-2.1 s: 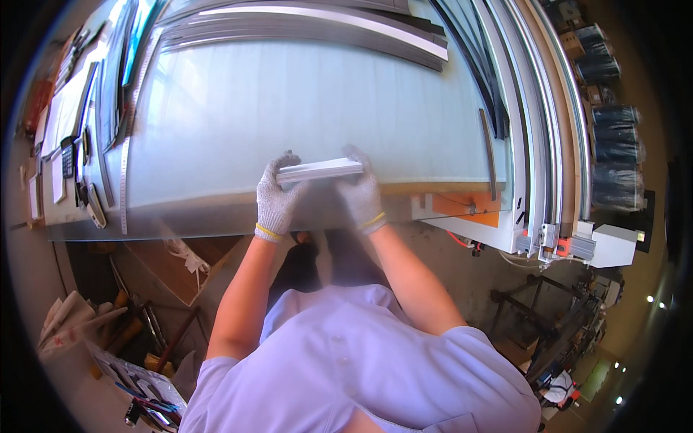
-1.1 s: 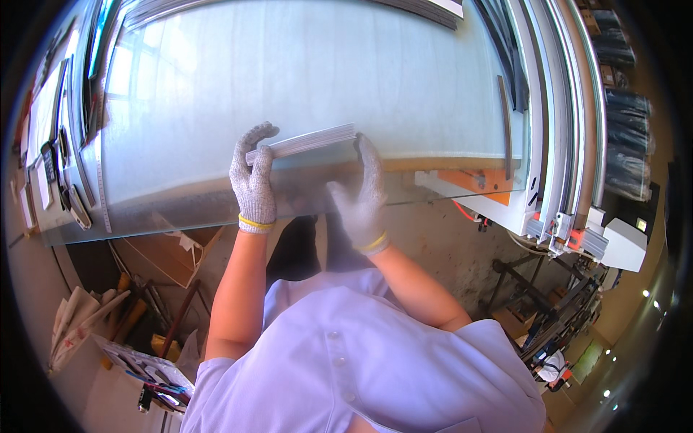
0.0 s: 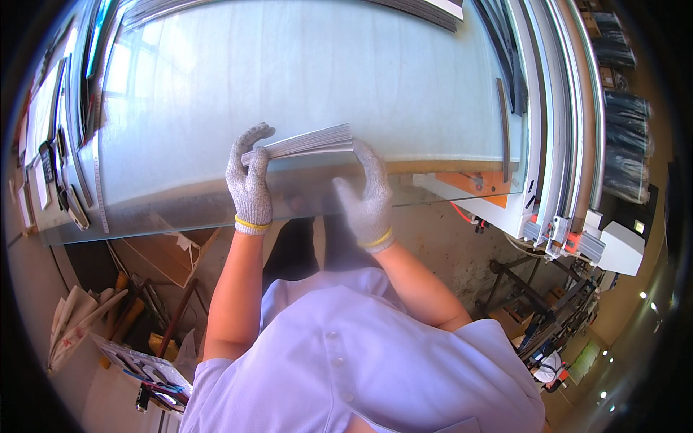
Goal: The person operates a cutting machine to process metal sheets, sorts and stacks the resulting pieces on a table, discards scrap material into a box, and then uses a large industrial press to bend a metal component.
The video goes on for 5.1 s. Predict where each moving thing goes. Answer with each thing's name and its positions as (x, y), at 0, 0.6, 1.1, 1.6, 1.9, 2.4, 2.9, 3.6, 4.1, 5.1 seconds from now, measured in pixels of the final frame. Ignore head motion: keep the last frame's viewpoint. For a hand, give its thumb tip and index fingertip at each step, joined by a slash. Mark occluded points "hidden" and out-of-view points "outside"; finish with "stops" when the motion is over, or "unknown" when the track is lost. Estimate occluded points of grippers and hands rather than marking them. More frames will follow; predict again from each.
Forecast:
stack of gray metal sheets: (300, 144) (299, 141) (295, 142) (297, 134) (293, 144) (303, 141) (305, 142) (276, 150) (270, 156) (270, 156)
large dark gray metal sheets: hidden hidden hidden hidden (335, 138) (418, 106) (425, 112) stops
small light gray metal sheets: hidden hidden hidden hidden hidden hidden (281, 160) (196, 156) stops
left hand: (263, 149)/(263, 128) (262, 148)/(263, 126) (263, 147)/(265, 129) (266, 136)/(262, 124) (264, 143)/(261, 134) (264, 144)/(262, 136) (251, 162)/(241, 157) (185, 175)/(170, 170) (265, 226)/(270, 229) (256, 214)/(251, 201)
right hand: (338, 179)/(356, 145) (340, 173)/(341, 142) (349, 155)/(351, 138) (336, 116)/(343, 111) (363, 119)/(367, 110) (426, 116)/(441, 102) (345, 133)/(350, 117) (320, 194)/(316, 155) (315, 217)/(308, 189) (321, 189)/(332, 149)

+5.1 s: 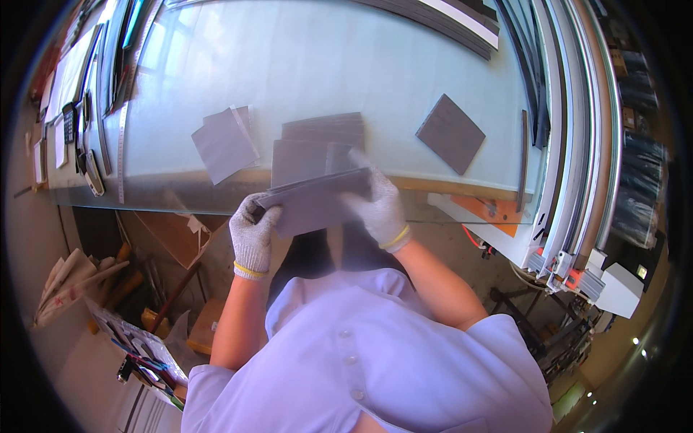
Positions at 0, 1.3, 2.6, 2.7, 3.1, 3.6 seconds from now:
left hand: (278, 209)/(275, 196) (222, 184)/(221, 189) (296, 213)/(290, 206) (290, 200)/(272, 189) (287, 194)/(272, 190) (245, 206)/(240, 210)
right hand: (345, 194)/(360, 157) (342, 199)/(348, 160) (418, 172)/(423, 159) (460, 157)/(465, 149) (347, 197)/(349, 159) (338, 177)/(339, 136)

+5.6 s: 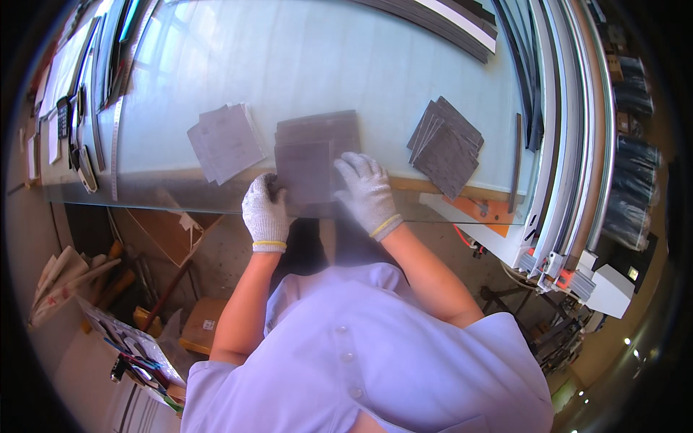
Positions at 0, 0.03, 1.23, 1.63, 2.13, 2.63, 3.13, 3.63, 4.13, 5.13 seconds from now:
stack of gray metal sheets: (319, 152) (319, 152) (308, 168) (307, 170) (314, 157) (314, 157) (314, 157) (304, 173) (308, 187) (316, 178)
left hand: (283, 191)/(271, 178) (282, 191)/(271, 179) (286, 222)/(287, 221) (288, 223)/(290, 220) (286, 206)/(289, 196) (271, 214)/(273, 222) (268, 213)/(273, 222) (226, 208)/(232, 210) (287, 219)/(291, 219) (272, 214)/(273, 217)
right hand: (340, 193)/(340, 163) (340, 193)/(340, 162) (325, 203)/(326, 158) (323, 204)/(325, 157) (446, 161)/(470, 139) (328, 193)/(325, 166) (325, 220)/(311, 201) (326, 184)/(324, 142) (327, 206)/(316, 163) (388, 170)/(392, 145)

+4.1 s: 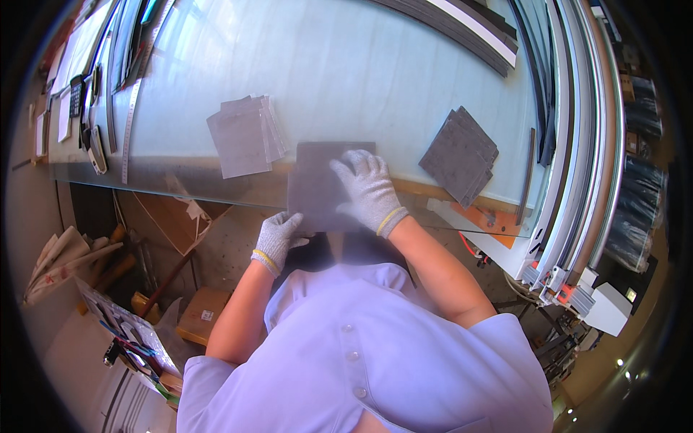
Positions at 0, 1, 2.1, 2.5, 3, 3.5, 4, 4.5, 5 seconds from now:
stack of gray metal sheets: (325, 184) (333, 176) (322, 198) (326, 179) (326, 179) (324, 179) (338, 188) (355, 195) (461, 189)
left hand: (301, 215)/(305, 215) (287, 208)/(287, 212) (296, 219)/(300, 219) (294, 215)/(297, 208) (291, 205)/(294, 209) (292, 213)/(293, 218) (269, 217)/(272, 221) (318, 195)/(322, 167) (420, 170)/(433, 142)
right hand: (342, 205)/(335, 161) (406, 173)/(412, 149) (342, 228)/(341, 197) (359, 177)/(367, 169) (459, 173)/(472, 164) (342, 212)/(337, 184) (357, 224)/(351, 190) (370, 230)/(370, 234) (458, 207)/(453, 211)

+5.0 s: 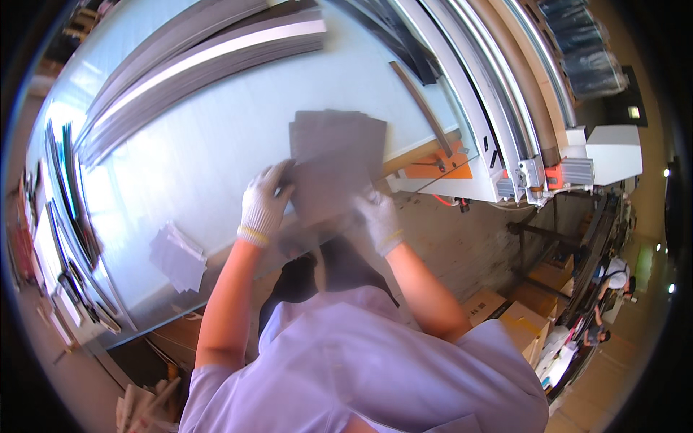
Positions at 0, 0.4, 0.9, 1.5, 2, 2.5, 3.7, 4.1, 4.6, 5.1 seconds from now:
stack of gray metal sheets: (330, 186) (338, 161) (352, 208) (333, 209) (336, 210) (342, 191) (321, 185) (320, 173) (324, 188) (322, 186)
left hand: (293, 196)/(287, 165) (331, 147)/(338, 110) (328, 211)/(321, 167) (331, 215)/(320, 181) (330, 200)/(330, 192) (320, 205)/(316, 183) (300, 190)/(303, 181) (298, 182)/(297, 173) (302, 197)/(295, 154) (300, 194)/(302, 188)
right hand: (353, 197)/(354, 203) (362, 230)/(355, 234) (363, 232)/(367, 220) (356, 205)/(362, 184) (355, 195)/(352, 186) (361, 199)/(360, 186) (348, 174)/(345, 171) (363, 170)/(367, 154) (340, 199)/(339, 192) (327, 211)/(328, 217)

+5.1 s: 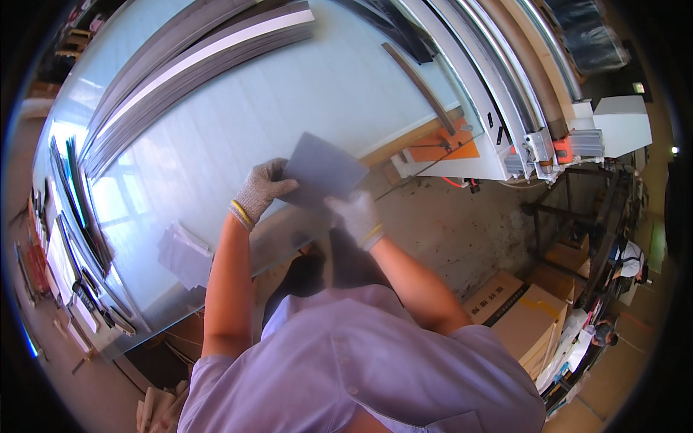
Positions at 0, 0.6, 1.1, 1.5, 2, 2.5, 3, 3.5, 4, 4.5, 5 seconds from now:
stack of gray metal sheets: (323, 173) (307, 174) (307, 174) (307, 174) (307, 174) (307, 174) (307, 174) (331, 213) (321, 194) (323, 193) (288, 142)
small light gray metal sheets: (185, 255) (185, 255) (202, 253) (262, 258) (251, 242) (248, 244) (281, 192) hidden hidden hidden hidden
left hand: (298, 183)/(301, 177) (226, 227)/(219, 219) (193, 258)/(171, 241) (240, 272)/(209, 249) (239, 255)/(234, 241) (230, 257)/(231, 246) (252, 200)/(250, 174) (301, 220)/(300, 191) (304, 195)/(302, 160) (305, 193)/(309, 181) (262, 180)/(264, 159)
right hand: (329, 198)/(331, 205) (292, 250)/(299, 251) (254, 288)/(271, 291) (283, 272)/(286, 274) (259, 245)/(252, 228) (253, 242)/(249, 235) (326, 239)/(323, 242) (337, 239)/(335, 242) (337, 201)/(337, 190) (342, 197)/(342, 188) (294, 180)/(293, 173)

